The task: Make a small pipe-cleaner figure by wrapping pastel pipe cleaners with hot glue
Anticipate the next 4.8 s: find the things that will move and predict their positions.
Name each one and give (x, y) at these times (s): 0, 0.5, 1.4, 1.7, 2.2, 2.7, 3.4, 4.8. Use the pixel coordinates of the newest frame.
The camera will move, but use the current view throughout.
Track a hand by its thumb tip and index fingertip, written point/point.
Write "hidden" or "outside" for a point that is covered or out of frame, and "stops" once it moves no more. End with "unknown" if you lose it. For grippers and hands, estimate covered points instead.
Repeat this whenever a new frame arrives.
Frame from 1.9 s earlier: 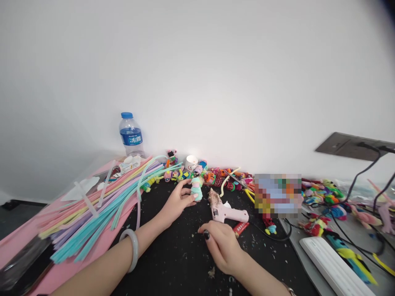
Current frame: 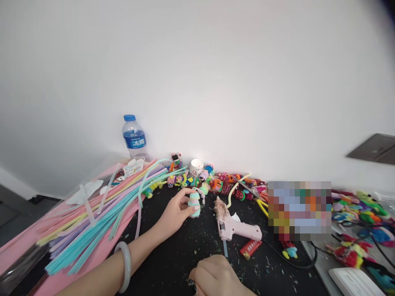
left hand: (200, 207)/(197, 196) (202, 208)/(200, 192) (201, 220)/(206, 194) (199, 214)/(202, 194) (182, 190)/(178, 204) (170, 182)/(165, 192) (150, 170)/(137, 184) (138, 175)/(129, 180)
right hand: (195, 279)/(192, 286) (201, 274)/(196, 284) (200, 277)/(196, 288) (199, 276)/(195, 286) (199, 276)/(195, 289) (197, 276)/(195, 287) (197, 275)/(199, 289) (199, 276)/(203, 294)

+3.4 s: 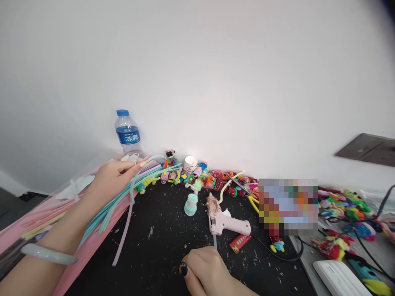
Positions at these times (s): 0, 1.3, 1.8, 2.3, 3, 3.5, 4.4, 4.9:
mint pipe-cleaner figure: (191, 205) (191, 205) (191, 205) (191, 205) (191, 205) (190, 204) (196, 215) (197, 221)
long pink pipe cleaner: hidden hidden (101, 139) (211, 266) (240, 262) (244, 259) (256, 261) (254, 258)
left hand: (141, 165)/(128, 179) (130, 170)/(121, 176) (111, 139)/(108, 145) (200, 247)/(190, 248) (174, 192)/(175, 199) (193, 211)/(194, 194) (197, 228)/(200, 200) (196, 223)/(203, 206)
right hand: (185, 267)/(187, 281) (187, 269)/(190, 286) (189, 269)/(185, 279) (195, 252)/(197, 260) (209, 231)/(198, 229) (219, 226)/(208, 217) (219, 227)/(210, 238) (218, 225)/(210, 237)

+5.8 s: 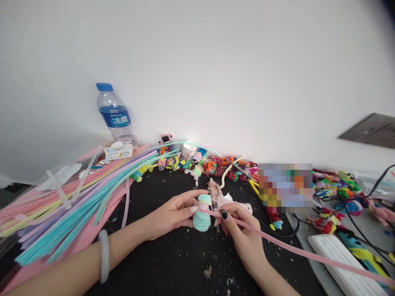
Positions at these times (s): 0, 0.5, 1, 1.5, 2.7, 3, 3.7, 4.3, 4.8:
mint pipe-cleaner figure: (202, 213) (203, 227) (206, 231) (203, 212) (203, 218) (202, 220) (200, 228) (199, 239) (199, 254)
long pink pipe cleaner: (272, 239) (278, 247) (271, 250) (262, 244) (268, 244) (284, 242) (268, 233) (252, 227) (252, 228)
left hand: (199, 208)/(207, 193) (199, 220)/(210, 206) (200, 222)/(213, 204) (203, 220)/(208, 194) (201, 215)/(207, 202) (202, 216)/(208, 202) (197, 222)/(206, 208) (195, 231)/(206, 216) (195, 247)/(212, 232)
right hand: (222, 213)/(219, 215) (217, 217)/(218, 231) (214, 218)/(216, 231) (223, 214)/(216, 211) (212, 222)/(214, 226) (214, 220)/(216, 230) (214, 224)/(217, 228) (211, 226)/(215, 232) (206, 241)/(210, 236)

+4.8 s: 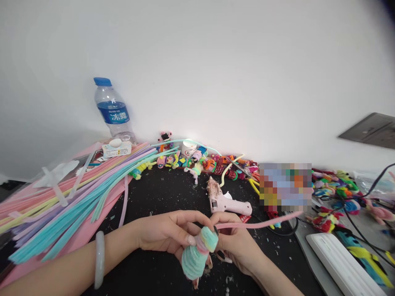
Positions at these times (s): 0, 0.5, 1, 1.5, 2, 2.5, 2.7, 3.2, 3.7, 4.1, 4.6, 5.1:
mint pipe-cleaner figure: (199, 252) (203, 240) (205, 263) (199, 242) (201, 212) (203, 212) (204, 214) (203, 211) (201, 213) (199, 214) (202, 215) (202, 209)
long pink pipe cleaner: (252, 226) (237, 214) (247, 200) (247, 256) (248, 249) (262, 242) (267, 242) (276, 244) (273, 249) (274, 250) (263, 255) (249, 254)
left hand: (195, 246)/(211, 230) (201, 236)/(200, 228) (206, 269)/(203, 250) (208, 245)/(199, 234) (201, 209)/(196, 210) (202, 209)/(200, 209) (202, 211)/(203, 209) (202, 212)/(208, 199) (201, 214)/(207, 197) (202, 214)/(207, 199) (205, 217)/(209, 202) (202, 218)/(208, 196)
right hand: (205, 239)/(209, 234) (212, 216)/(217, 227) (202, 235)/(209, 244) (208, 235)/(202, 244) (215, 221)/(207, 224) (215, 211)/(215, 212) (216, 215)/(215, 215) (215, 214)/(211, 212) (213, 218)/(208, 215) (212, 217)/(207, 215) (210, 218)/(212, 226) (215, 223)/(213, 229)

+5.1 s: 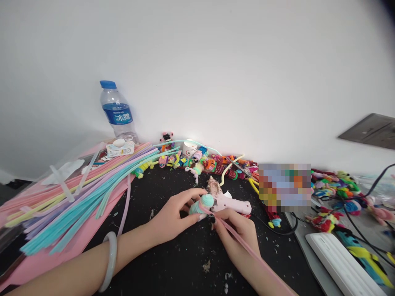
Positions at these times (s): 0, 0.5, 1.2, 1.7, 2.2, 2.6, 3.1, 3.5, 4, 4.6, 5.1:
mint pipe-cleaner figure: (202, 206) (196, 198) (193, 203) (172, 177) (189, 183) (193, 189) stops
long pink pipe cleaner: (247, 248) (246, 199) (198, 239) (183, 232) stops
left hand: (202, 215)/(208, 194) (194, 206)/(193, 186) (196, 206)/(192, 198) (178, 180)/(167, 174) (190, 187)/(187, 174) (196, 197)/(195, 181) (197, 198)/(194, 180) (195, 197)/(194, 181) (195, 196)/(194, 180) stops
right hand: (215, 220)/(213, 225) (237, 199)/(236, 213) (215, 217)/(209, 208) (226, 214)/(220, 200) (226, 208)/(220, 199) (222, 210)/(222, 210) (221, 209)/(222, 210) (223, 209)/(219, 204) (223, 207)/(219, 201) (221, 210)/(219, 209) (221, 211)/(220, 210)

